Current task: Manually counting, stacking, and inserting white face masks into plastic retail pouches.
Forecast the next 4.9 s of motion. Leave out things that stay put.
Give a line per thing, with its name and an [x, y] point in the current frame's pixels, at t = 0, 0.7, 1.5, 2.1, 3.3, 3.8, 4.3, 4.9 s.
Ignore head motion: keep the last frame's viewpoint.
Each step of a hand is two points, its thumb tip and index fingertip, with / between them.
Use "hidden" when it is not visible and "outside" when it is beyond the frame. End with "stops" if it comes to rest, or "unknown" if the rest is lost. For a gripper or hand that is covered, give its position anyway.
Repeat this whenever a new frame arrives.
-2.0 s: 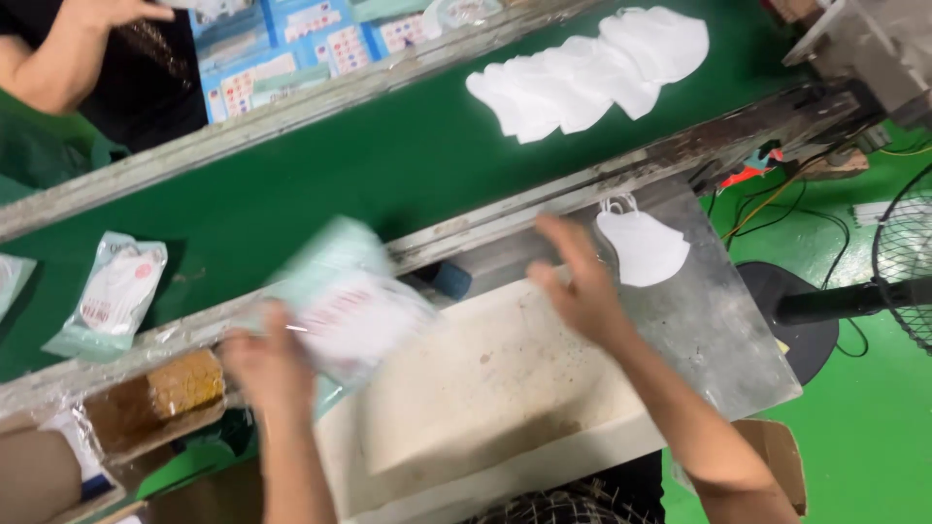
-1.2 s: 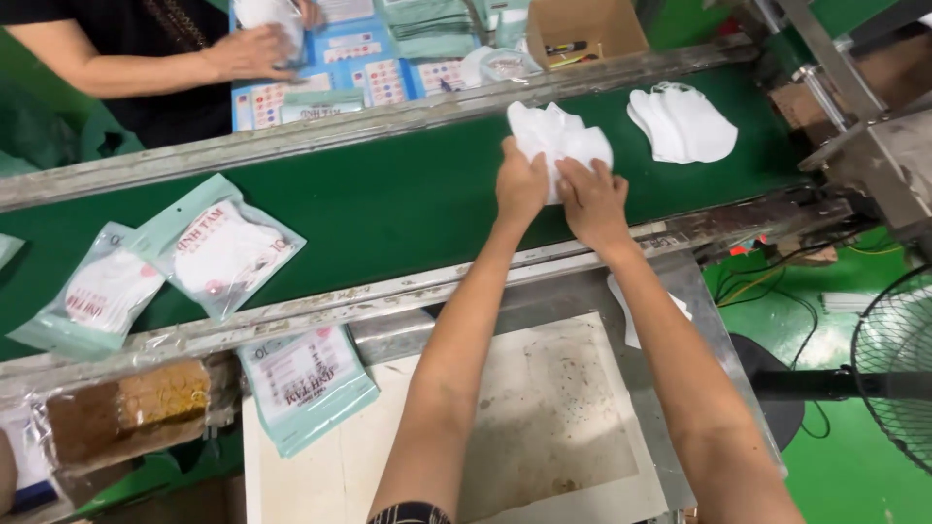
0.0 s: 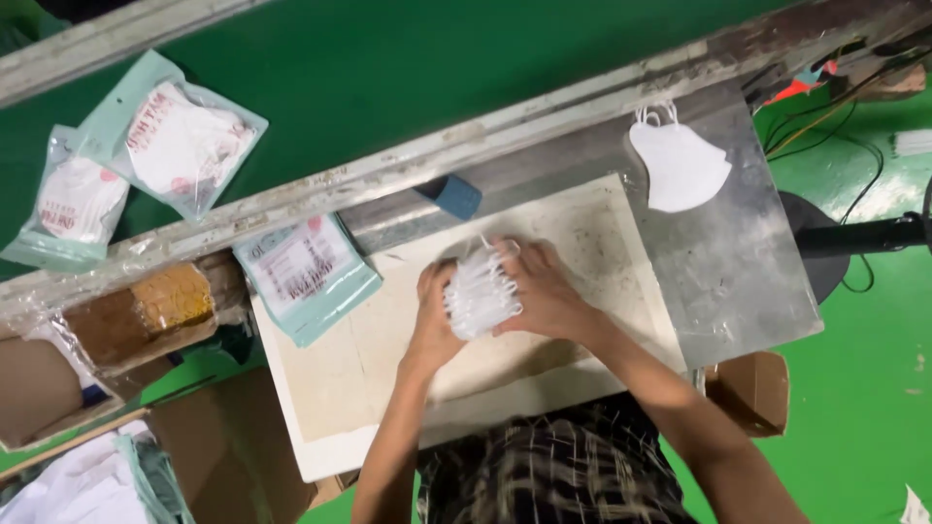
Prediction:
stack of white face masks: [481, 291] [406, 427] [461, 331] [459, 299] [436, 330] [467, 343] [452, 310] [464, 326]
teal plastic retail pouch: [306, 274] [306, 274] [306, 274] [306, 274] [343, 286] [384, 311] [355, 287] [418, 340]
left hand: [487, 316]/[454, 266] [453, 347]/[440, 325] [428, 335]/[427, 317] [460, 324]/[445, 291] [393, 340]/[393, 334] [455, 353]/[452, 347] [440, 328]/[426, 310] [504, 408]/[482, 373]
right hand: [496, 331]/[501, 235] [554, 274]/[546, 217] [522, 289]/[508, 235] [485, 306]/[474, 284] [448, 302]/[441, 295] [469, 317]/[458, 305] [492, 288]/[487, 250] [504, 314]/[491, 298]

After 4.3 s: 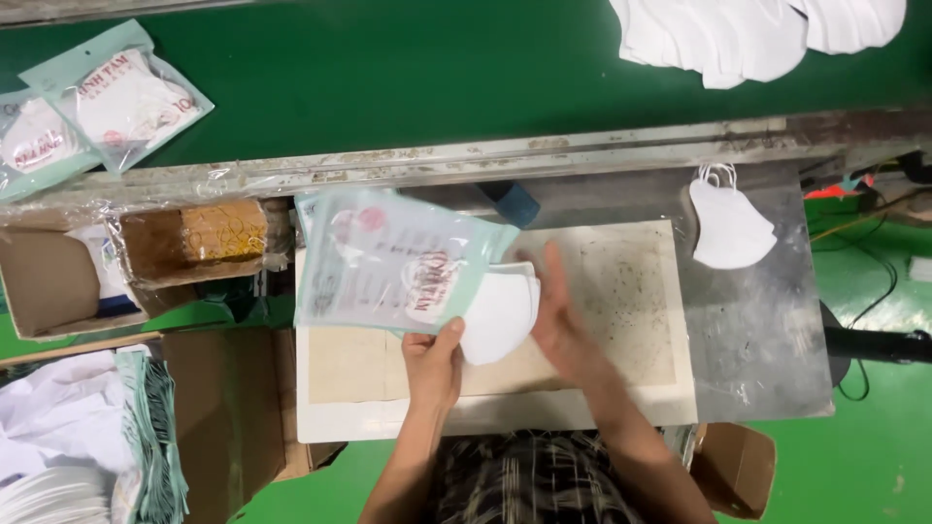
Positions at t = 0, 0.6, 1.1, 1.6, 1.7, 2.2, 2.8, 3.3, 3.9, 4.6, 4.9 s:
stack of white face masks: [488, 309] [497, 326] [511, 330] [517, 338] [526, 331] [360, 174] [240, 72] stops
teal plastic retail pouch: [400, 265] [466, 327] [508, 322] [514, 328] [521, 324] [343, 162] [240, 78] stops
stack of white face masks: [853, 23] [853, 23] [853, 23] [853, 23] [853, 23] [853, 23] [853, 23] outside [567, 292] [558, 293] [457, 394]
left hand: [466, 324]/[456, 304] [535, 412]/[519, 373] [470, 325]/[469, 313] [484, 327]/[497, 305] [492, 321]/[496, 279] [276, 201]/[292, 182] [597, 29]/[545, 15] [666, 10]/outside [542, 317]/[549, 229] [540, 325]/[522, 280] [501, 358]/[496, 319]
right hand: [537, 294]/[536, 257] [538, 323]/[528, 305] [550, 313]/[549, 296] [533, 324]/[537, 310] [532, 319]/[538, 310] [657, 192]/[680, 155] [755, 60]/[780, 36] [735, 76]/[782, 11] [569, 302]/[590, 226] [548, 313]/[571, 242] [659, 289]/[642, 233]

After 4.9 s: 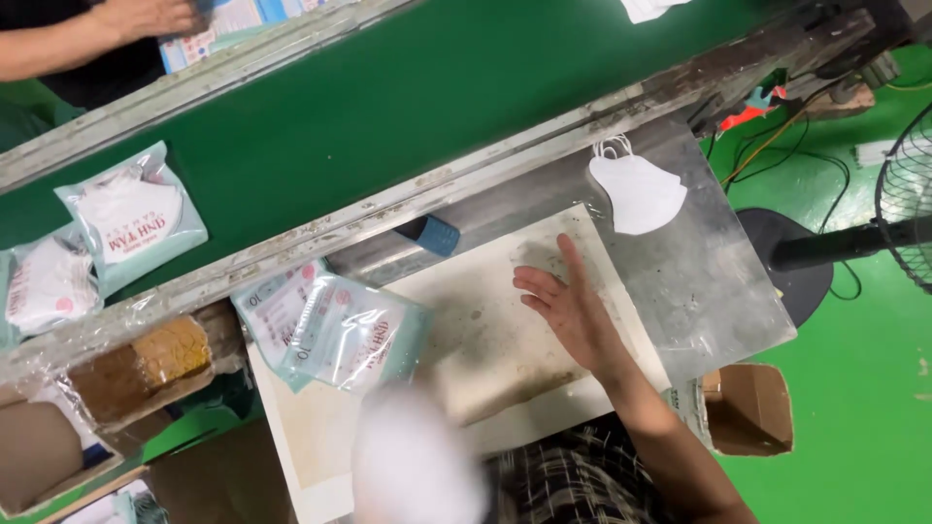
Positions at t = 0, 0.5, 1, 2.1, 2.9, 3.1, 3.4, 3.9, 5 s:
stack of white face masks: [415, 458] [432, 433] [483, 336] [486, 341] [492, 360] [484, 363] [464, 322] [466, 361] [455, 383]
teal plastic retail pouch: [360, 335] [360, 335] [360, 335] [369, 330] [425, 299] [420, 304] [360, 341] [432, 375] [446, 380]
left hand: [457, 404]/[444, 366] [447, 445]/[446, 417] [459, 369]/[451, 352] [413, 378]/[410, 365] [467, 383]/[452, 372] [457, 376]/[441, 357] [441, 355]/[422, 332] [492, 440]/[469, 402] [422, 387]/[411, 374]
right hand: [579, 292]/[556, 239] [583, 286]/[558, 254] [542, 306]/[487, 308] [499, 318]/[489, 309] [497, 331]/[490, 325] [499, 329]/[492, 321] [493, 341]/[488, 296] [497, 357]/[482, 343] [495, 349]/[493, 337]

